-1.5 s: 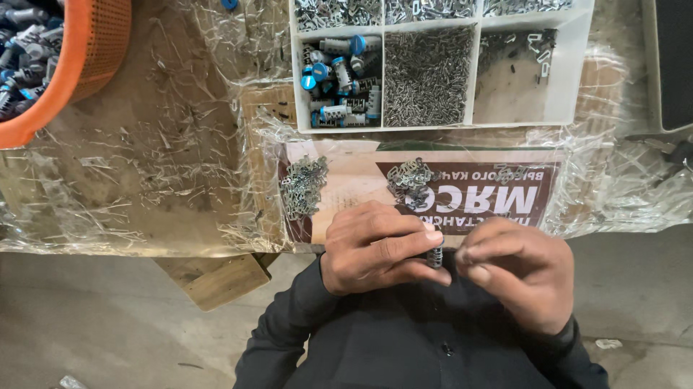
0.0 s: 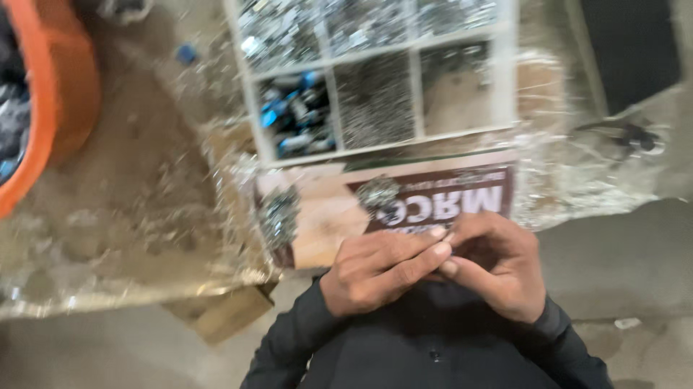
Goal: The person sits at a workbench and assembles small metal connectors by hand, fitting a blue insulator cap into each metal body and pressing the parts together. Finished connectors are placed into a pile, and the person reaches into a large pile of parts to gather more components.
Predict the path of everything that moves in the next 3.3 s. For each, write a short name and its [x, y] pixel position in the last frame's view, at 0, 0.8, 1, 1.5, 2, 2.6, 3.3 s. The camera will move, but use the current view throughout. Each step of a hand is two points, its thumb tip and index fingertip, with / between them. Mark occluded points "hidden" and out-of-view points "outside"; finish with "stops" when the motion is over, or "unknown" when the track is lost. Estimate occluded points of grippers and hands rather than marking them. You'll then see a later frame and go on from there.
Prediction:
metal cylinder with blue cap: [444, 244] [440, 217] [428, 220] [409, 222] [387, 221] [392, 218] [382, 229]
key with black head: hidden [523, 213] [479, 215] [432, 207] [415, 201] [427, 188] [410, 218]
left hand: [426, 266]/[439, 250] [431, 222]/[438, 207] [420, 223]/[423, 210] [403, 224]/[402, 213] [388, 233]/[386, 214] [383, 236]/[383, 210] [375, 238]/[367, 223]
right hand: [449, 270]/[451, 246] [528, 221]/[534, 195] [480, 226]/[487, 202] [431, 219]/[425, 198] [421, 210]/[416, 189] [432, 198]/[427, 176] [418, 236]/[413, 218]

